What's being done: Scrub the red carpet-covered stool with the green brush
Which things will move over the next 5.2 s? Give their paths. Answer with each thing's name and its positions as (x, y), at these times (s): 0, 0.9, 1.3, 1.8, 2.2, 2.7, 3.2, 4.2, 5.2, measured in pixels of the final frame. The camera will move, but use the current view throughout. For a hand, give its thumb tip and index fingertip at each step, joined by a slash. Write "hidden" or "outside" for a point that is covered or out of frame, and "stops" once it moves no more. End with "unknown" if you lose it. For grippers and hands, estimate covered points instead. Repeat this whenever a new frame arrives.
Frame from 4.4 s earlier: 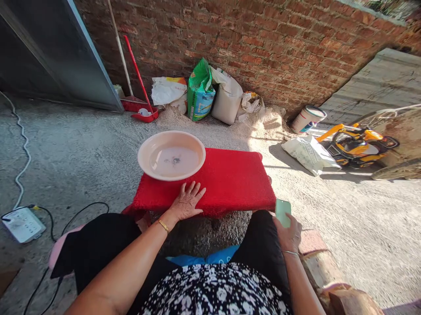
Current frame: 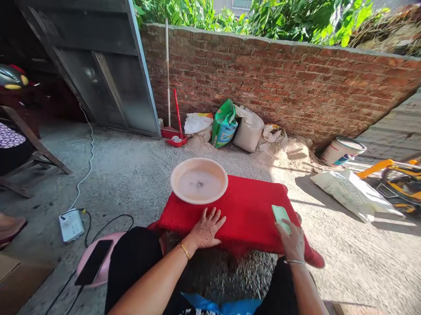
light green scrub brush: hidden (270, 214) (270, 214) (269, 214) (270, 215) (271, 215) (272, 215) (240, 215) (205, 228)

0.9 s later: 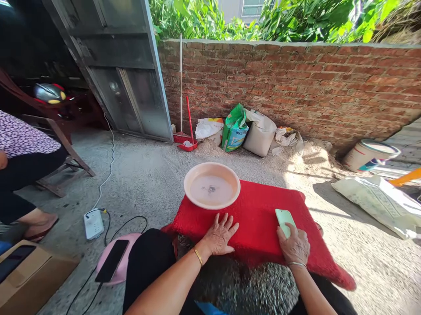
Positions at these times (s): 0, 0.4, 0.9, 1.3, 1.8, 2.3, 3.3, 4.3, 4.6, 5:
light green scrub brush: (285, 222) (285, 222) (284, 223) (286, 223) (286, 223) (287, 223) (253, 222) (217, 234) (268, 233) (217, 225)
right hand: (279, 227)/(286, 224) (280, 227)/(286, 224) (279, 227)/(286, 224) (280, 228)/(286, 225) (280, 227)/(287, 225) (279, 227)/(287, 225) (253, 231)/(254, 224) (218, 247)/(219, 234) (264, 240)/(268, 233) (221, 236)/(220, 225)

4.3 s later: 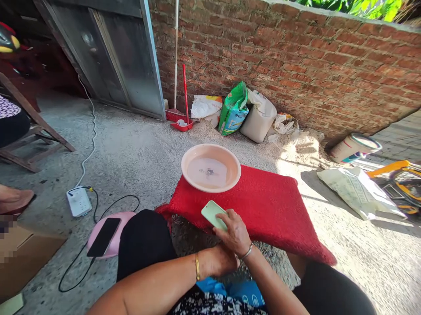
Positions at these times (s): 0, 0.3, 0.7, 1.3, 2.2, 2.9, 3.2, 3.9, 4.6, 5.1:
light green scrub brush: (215, 215) (264, 215) (215, 207) (243, 189) (250, 182) (250, 168) (258, 168) (254, 180) (313, 202) (239, 177)
left hand: (230, 262)/(231, 264) (232, 264)/(231, 263) (228, 258)/(228, 257) (233, 218)/(232, 214) (230, 210)/(231, 200) (228, 211)/(232, 201) (228, 212)/(232, 201) (232, 210)/(232, 201) (230, 208)/(232, 200) (230, 207)/(232, 200)
right hand: (216, 228)/(217, 216) (260, 221)/(263, 215) (219, 217)/(218, 208) (240, 196)/(244, 191) (249, 189)/(251, 182) (247, 173)/(249, 170) (257, 173)/(258, 170) (251, 183)/(254, 183) (305, 202)/(312, 206) (236, 184)/(241, 182)

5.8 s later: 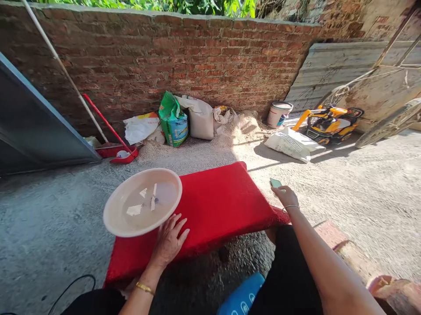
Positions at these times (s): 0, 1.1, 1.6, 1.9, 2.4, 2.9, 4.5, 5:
light green scrub brush: (276, 185) (258, 180) (259, 187) (263, 188) (261, 188) (265, 194) hidden (240, 183)
right hand: (272, 188)/(276, 189) (260, 184)/(259, 184) (262, 193)/(258, 191) (265, 194)/(260, 193) (265, 191)/(263, 191) (267, 195)/(263, 197) unknown

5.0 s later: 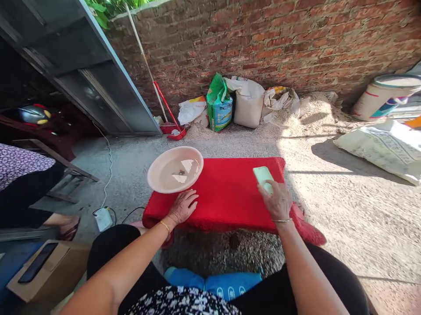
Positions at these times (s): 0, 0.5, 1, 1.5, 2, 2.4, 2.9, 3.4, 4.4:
light green scrub brush: (264, 179) (271, 187) (235, 197) (286, 200) (298, 213) (245, 222) (279, 224) (320, 233) (325, 243)
right hand: (261, 187)/(266, 183) (266, 193)/(272, 188) (236, 205)/(240, 197) (281, 207)/(289, 203) (290, 218)/(299, 213) (248, 233)/(250, 224) (278, 235)/(282, 227) (315, 239)/(324, 236) (321, 254)/(326, 246)

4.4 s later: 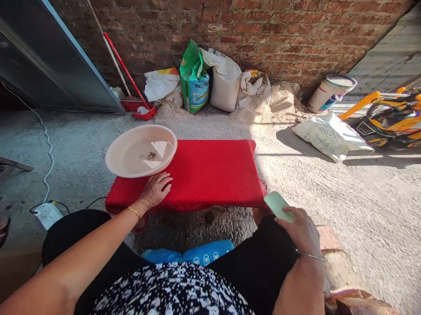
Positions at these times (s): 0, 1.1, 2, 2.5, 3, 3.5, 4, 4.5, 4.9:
light green scrub brush: (280, 207) (237, 197) (225, 204) (252, 207) (234, 209) (238, 209) (239, 205) (220, 201) (264, 202)
right hand: (276, 216)/(280, 209) (234, 203)/(238, 197) (219, 213)/(225, 206) (244, 213)/(251, 209) (231, 217)/(236, 210) (237, 216)/(244, 210) (233, 212)/(240, 208) (218, 211)/(223, 203) (257, 205)/(266, 203)

